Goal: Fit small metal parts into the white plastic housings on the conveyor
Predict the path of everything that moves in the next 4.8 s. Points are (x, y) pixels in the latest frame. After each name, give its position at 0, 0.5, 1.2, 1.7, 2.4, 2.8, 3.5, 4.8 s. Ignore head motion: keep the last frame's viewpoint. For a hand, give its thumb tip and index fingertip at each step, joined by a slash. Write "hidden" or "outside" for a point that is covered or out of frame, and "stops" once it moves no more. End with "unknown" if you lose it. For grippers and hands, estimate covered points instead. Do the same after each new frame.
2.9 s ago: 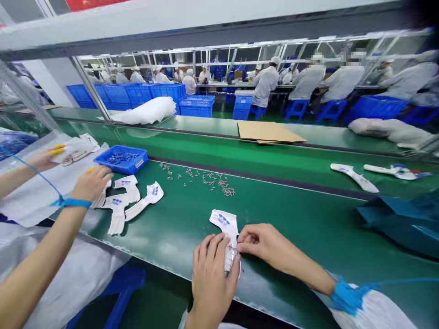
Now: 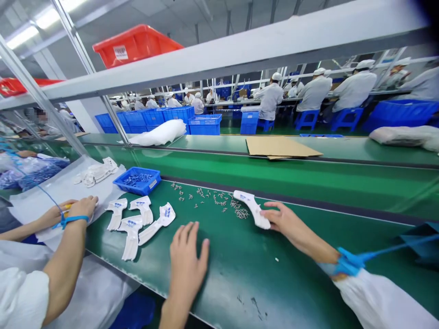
white plastic housing with blue print: (252, 207) (424, 205) stops
white plastic housing with blue print: (159, 223) (187, 244) (259, 295) stops
tangled small metal springs: hidden hidden hidden (251, 220) (270, 234) (280, 242) (280, 242) (283, 238)
left hand: (202, 241)/(198, 224) (193, 249)/(192, 237) (254, 300)/(267, 287) (245, 248)/(252, 244) (268, 224)/(268, 231) (283, 260)/(284, 247) (281, 242)/(285, 236) (279, 238)/(282, 237)
right hand: (258, 210)/(263, 205) (254, 213)/(247, 206) (254, 214)/(253, 217) (254, 218)/(253, 222) (273, 229)/(271, 229) (283, 239)/(275, 236) (280, 243)/(276, 244) (287, 238)/(284, 239)

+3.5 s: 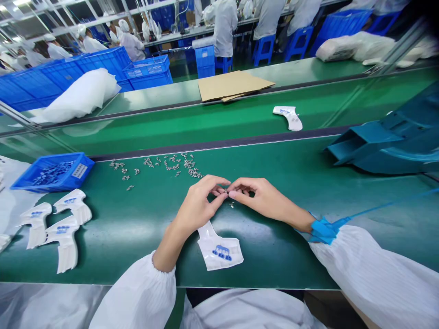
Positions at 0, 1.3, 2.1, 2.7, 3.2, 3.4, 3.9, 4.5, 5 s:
tangled small metal springs: (228, 194) (230, 189) (230, 191) (228, 188) (230, 187) (228, 188) (230, 189) (235, 195) (407, 77)
left hand: (229, 194)/(232, 186) (226, 191)/(230, 188) (229, 190)/(230, 196) (227, 188)/(228, 192) (227, 190)/(230, 192) (226, 190)/(228, 191) (226, 192)/(230, 191) (229, 198)/(232, 199) (213, 193)/(220, 186)
right hand: (228, 195)/(227, 195) (231, 190)/(232, 189) (233, 194)/(231, 188) (232, 194)/(231, 190) (234, 190)/(230, 185) (232, 194)/(229, 189) (233, 190)/(232, 184) (239, 199)/(237, 188) outside/(410, 73)

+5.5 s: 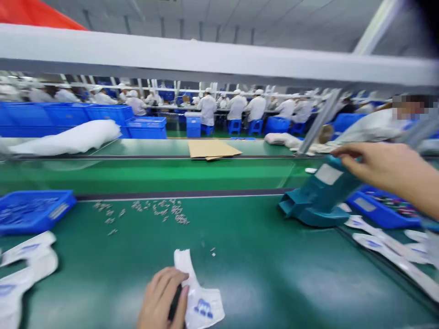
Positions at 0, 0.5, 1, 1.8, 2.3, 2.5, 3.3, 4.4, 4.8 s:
white plastic housing with blue print: (195, 293) (191, 306) (181, 294) (202, 292) stops
left hand: (185, 298)/(189, 284) (184, 318)/(185, 287) (172, 322)/(171, 297) outside/(205, 285) outside/(205, 284) outside/(205, 285) outside/(206, 283) stops
right hand: (317, 165)/(316, 166) (216, 249)/(214, 253) (215, 265)/(213, 267) (209, 298)/(212, 311) (209, 300)/(213, 309) (209, 301)/(214, 311) (207, 300)/(216, 313) (208, 302)/(219, 314) (210, 299)/(214, 301)

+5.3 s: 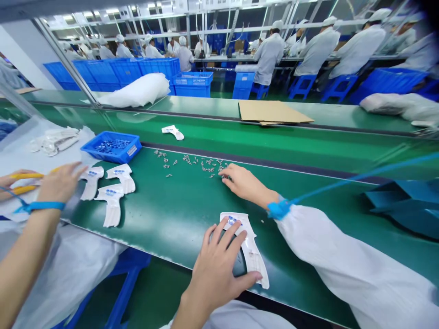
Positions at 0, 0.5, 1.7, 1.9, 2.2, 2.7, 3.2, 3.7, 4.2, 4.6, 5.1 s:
white plastic housing with blue print: (246, 239) (239, 242) (252, 244) (250, 245) (248, 244) (250, 241) (314, 141) (422, 162) stops
white plastic housing with blue print: (112, 200) (112, 200) (112, 200) (112, 200) (112, 200) (112, 200) (144, 207) (184, 214) (244, 224) (244, 231) (243, 228)
small metal spring: hidden (221, 178) (257, 258) (253, 254) (255, 255) (252, 255) hidden hidden hidden hidden hidden
small metal spring: hidden hidden hidden hidden hidden hidden hidden hidden (243, 177) (254, 197) (244, 240)
left hand: (261, 278)/(248, 236) (257, 272)/(247, 234) (266, 276)/(250, 239) (268, 277)/(251, 239) (268, 276)/(251, 239) (258, 265)/(249, 234) (168, 233)/(165, 218) unknown
right hand: (225, 181)/(221, 178) (224, 180)/(221, 183) (260, 253)/(262, 262) (255, 250)/(258, 260) (257, 250)/(260, 259) (252, 249)/(251, 241) (277, 156)/(276, 156) (225, 163)/(221, 164) (244, 175)/(242, 178) (252, 199)/(252, 200) (249, 241)/(248, 247)

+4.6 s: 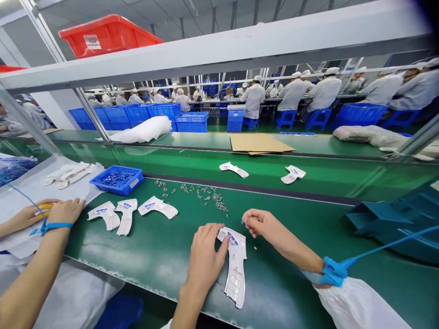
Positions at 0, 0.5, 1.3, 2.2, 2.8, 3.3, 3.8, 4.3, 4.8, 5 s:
white plastic housing with blue print: (235, 257) (232, 252) (229, 246) (236, 240) (231, 249) (229, 249) (230, 246) stops
small metal spring: (243, 222) (237, 268) (235, 269) (242, 256) (241, 266) (239, 262) (241, 260) hidden hidden hidden
left hand: (225, 237)/(226, 229) (249, 307)/(238, 256) (243, 288)/(228, 249) (240, 275)/(240, 279) (241, 287)/(237, 261) (243, 289)/(239, 261) (240, 288)/(238, 261) (240, 282)/(236, 259) stops
right hand: (241, 223)/(242, 225) (242, 268)/(241, 275) (238, 272)/(230, 267) (246, 261)/(240, 260) (246, 264)/(249, 271) (247, 266)/(249, 270) (243, 257)/(244, 256) (234, 218)/(233, 224) (246, 255)/(241, 249) (243, 255)/(241, 248)

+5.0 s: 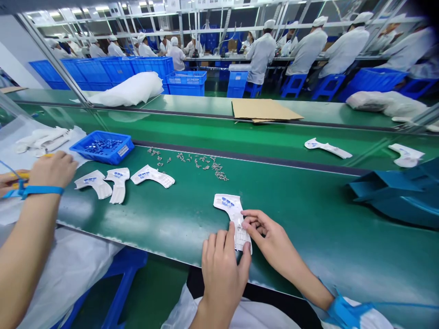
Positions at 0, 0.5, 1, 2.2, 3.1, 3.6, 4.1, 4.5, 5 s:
white plastic housing with blue print: (235, 215) (232, 214) (234, 213) (305, 131) stops
white plastic housing with blue print: (152, 175) (152, 175) (152, 175) (170, 187) (242, 231) (251, 232) stops
small metal spring: hidden hidden hidden hidden (235, 189) (240, 198) (236, 197) (240, 191) (239, 190)
left hand: (241, 244)/(234, 224) (241, 244)/(235, 224) (240, 243)/(235, 223) (185, 205)/(184, 192) (231, 227)/(235, 214) (235, 201)/(242, 198) (234, 194)/(238, 204) (240, 191)/(241, 192) (237, 193)/(240, 194)
right hand: (243, 222)/(240, 215) (244, 224)/(241, 218) (247, 224)/(243, 219) (237, 175)/(232, 168) (235, 191)/(235, 191) (241, 200)/(239, 199) (243, 194)/(239, 197) (245, 190)/(242, 192) (242, 191)/(239, 192)

